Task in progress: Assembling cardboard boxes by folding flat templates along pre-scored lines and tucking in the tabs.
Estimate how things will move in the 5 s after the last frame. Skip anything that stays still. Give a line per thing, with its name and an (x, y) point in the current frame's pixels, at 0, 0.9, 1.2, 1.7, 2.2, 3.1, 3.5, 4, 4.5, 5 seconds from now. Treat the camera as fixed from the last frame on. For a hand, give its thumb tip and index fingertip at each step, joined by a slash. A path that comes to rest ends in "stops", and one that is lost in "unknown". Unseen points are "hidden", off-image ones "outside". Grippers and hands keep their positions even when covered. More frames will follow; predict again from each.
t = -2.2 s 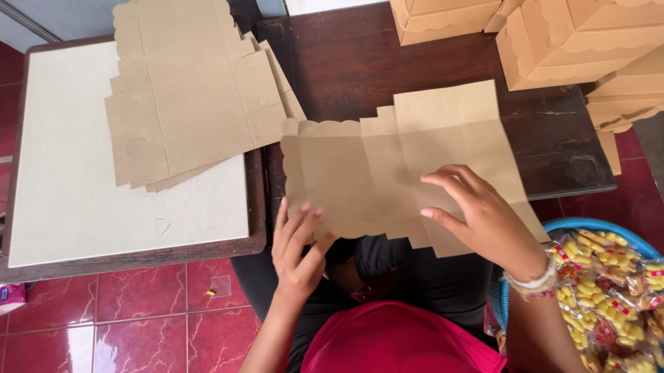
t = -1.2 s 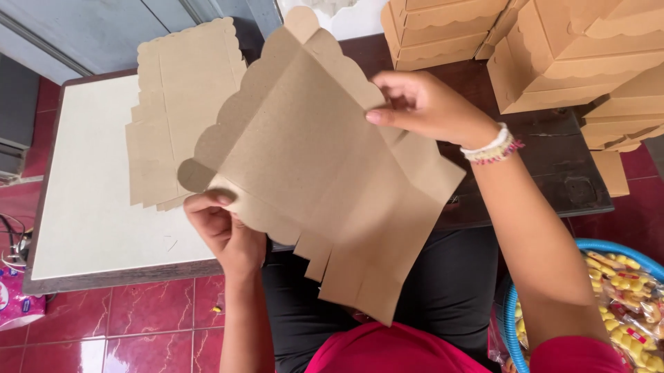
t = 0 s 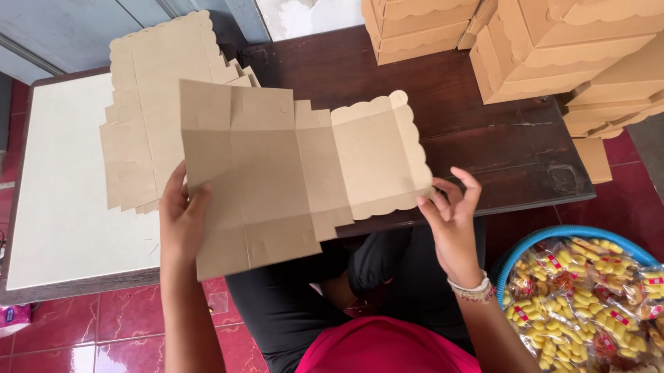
scalloped brown cardboard box template: (298, 171) (290, 166) (290, 166) (291, 166) (285, 168) stops
left hand: (208, 184)/(192, 158) (331, 204)/(351, 185) (338, 198)/(346, 176) (352, 196)/(345, 175) (345, 190)/(341, 174) (328, 185)/(335, 175) (336, 187)/(336, 175) stops
right hand: (419, 199)/(455, 172) (399, 200)/(395, 199) (397, 190)/(397, 191) (396, 188)/(396, 184) (377, 189)/(376, 175) (342, 198)/(335, 151) (352, 196)/(349, 145) (368, 189)/(376, 142) (380, 186)/(378, 149) (381, 186)/(381, 143)

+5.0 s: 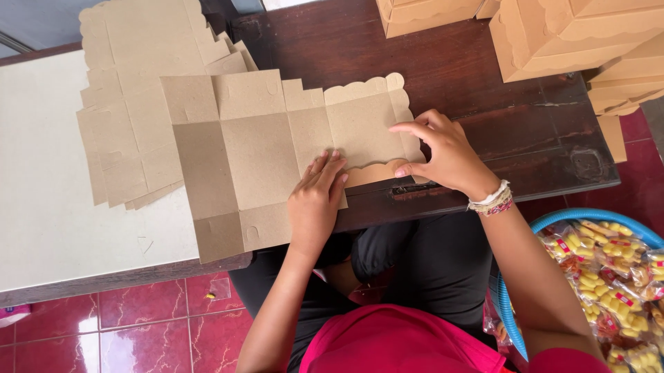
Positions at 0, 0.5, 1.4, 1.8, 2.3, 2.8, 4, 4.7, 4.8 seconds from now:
scalloped brown cardboard box template: (285, 155) (287, 159) (292, 159) (296, 162) (393, 206) (382, 189) (378, 146) (374, 140) (374, 138)
left hand: (345, 176)/(343, 162) (359, 180)/(352, 166) (381, 182)/(394, 177) (383, 187)/(400, 190) (384, 285)/(388, 310) (333, 247)/(348, 222) (335, 181)/(321, 170) (344, 175)/(307, 154) (348, 178)/(308, 150)
right hand: (393, 176)/(393, 128) (398, 178)/(392, 146) (433, 171)/(432, 172) (436, 181)/(432, 172) (485, 204)/(509, 156) (437, 216)/(428, 188) (435, 171)/(447, 159) (423, 172)/(436, 136) (414, 178)/(436, 134)

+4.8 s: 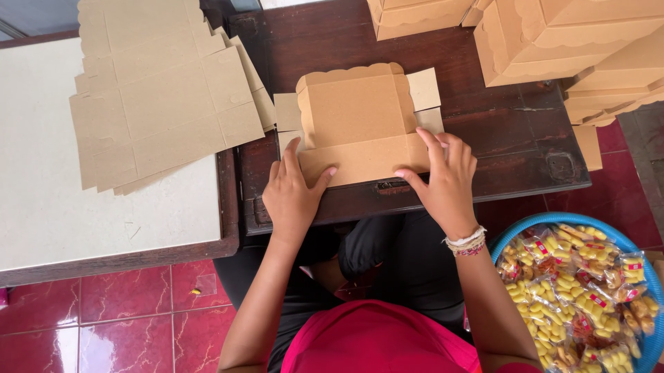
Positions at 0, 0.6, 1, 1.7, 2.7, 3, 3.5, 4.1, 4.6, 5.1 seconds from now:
scalloped brown cardboard box template: (360, 133) (358, 130) (359, 129) (360, 131) (351, 131) (368, 149) (389, 168) (371, 169) (371, 164) (372, 163)
left hand: (335, 170)/(297, 142) (331, 169)/(309, 144) (322, 167)/(311, 144) (322, 168)/(310, 144) (298, 173)/(301, 166) (297, 172)/(311, 179) (248, 180)/(246, 159) (345, 230)/(339, 210) (340, 207)/(340, 186) (342, 207)/(345, 186)
right hand: (397, 172)/(418, 130) (345, 184)/(350, 129) (323, 185)/(326, 134) (400, 174)/(420, 116) (425, 177)/(425, 160) (434, 185)/(438, 182) (412, 232)/(381, 226) (381, 224)/(366, 216) (370, 204)/(379, 176) (348, 209)/(367, 176)

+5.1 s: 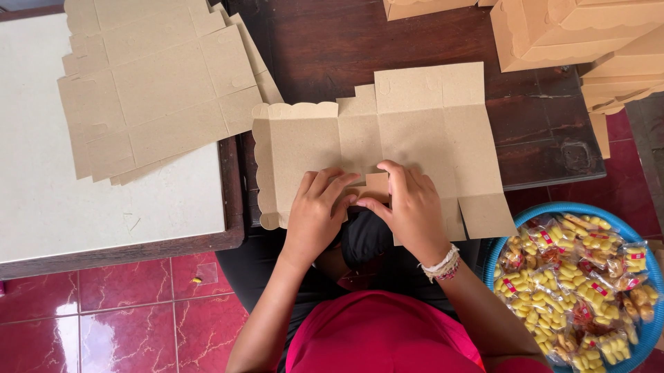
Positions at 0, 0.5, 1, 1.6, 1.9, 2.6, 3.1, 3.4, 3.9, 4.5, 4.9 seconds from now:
scalloped brown cardboard box template: (386, 151) (387, 152) (385, 162) (387, 161) (387, 167) (387, 159) (391, 166) (390, 161) (400, 160) (394, 152) (391, 131)
left hand: (354, 197)/(357, 175) (355, 198)/(359, 178) (367, 215)/(361, 194) (365, 207)/(370, 194) (365, 209)/(370, 192) (364, 208)/(369, 191) (367, 208)/(372, 194) (367, 205)/(371, 193) (369, 201)/(376, 201) (388, 196)/(390, 200) (360, 203)/(360, 205)
right hand: (359, 199)/(380, 165) (372, 201)/(398, 159) (365, 125)/(369, 92) (365, 117)/(350, 87) (361, 123)/(355, 124) (359, 131)/(347, 127) (387, 132)/(356, 104) (393, 138)/(369, 112) (447, 110)/(417, 95) (461, 251)/(447, 214) (460, 220)/(444, 215)

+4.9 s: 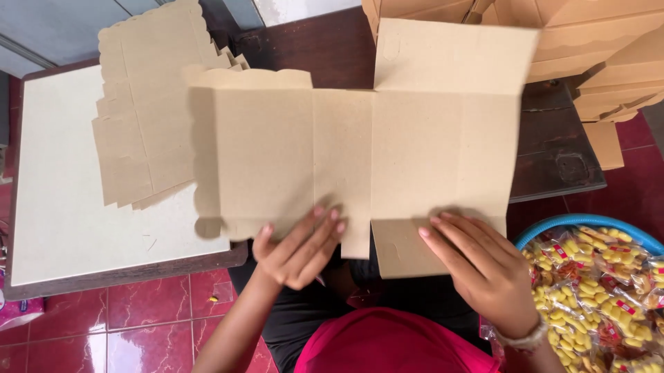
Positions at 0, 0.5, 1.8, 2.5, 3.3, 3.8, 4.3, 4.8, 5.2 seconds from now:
scalloped brown cardboard box template: (368, 155) (352, 160) (356, 157) (368, 200) (365, 162) (364, 156) (361, 150) stops
left hand: (342, 223)/(343, 225) (347, 221)/(341, 203) (367, 210)/(361, 176) (317, 227)/(306, 231) (326, 222)/(331, 210) (324, 227)/(328, 213) (321, 206)/(312, 190) (332, 208)/(349, 206) (347, 199)/(344, 188)
right hand: (441, 237)/(423, 232) (410, 218)/(392, 207) (409, 196)/(411, 180) (514, 181)/(522, 147) (444, 193)/(445, 196) (435, 217)/(438, 211) (427, 186)/(449, 171) (394, 188)/(404, 166) (352, 199)/(353, 177)

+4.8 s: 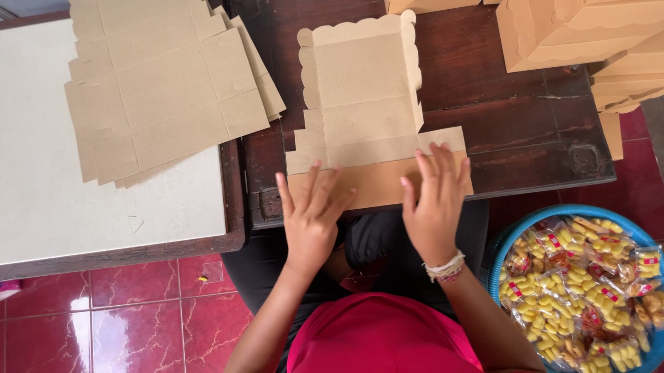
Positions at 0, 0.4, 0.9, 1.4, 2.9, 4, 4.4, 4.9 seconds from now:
scalloped brown cardboard box template: (369, 130) (368, 130) (369, 127) (368, 127) (377, 167) (396, 150) (394, 148) (394, 143)
left hand: (336, 194)/(354, 192) (352, 185)/(349, 173) (335, 186)/(316, 166) (320, 185)/(300, 166) (345, 247)/(351, 239) (296, 221)/(306, 212) stops
right hand: (403, 175)/(416, 152) (358, 185)/(361, 162) (415, 176)/(440, 154) (453, 170)/(477, 150) (408, 287)/(409, 288) (387, 241)/(377, 209) (389, 194)/(383, 185) (374, 174)/(377, 179)

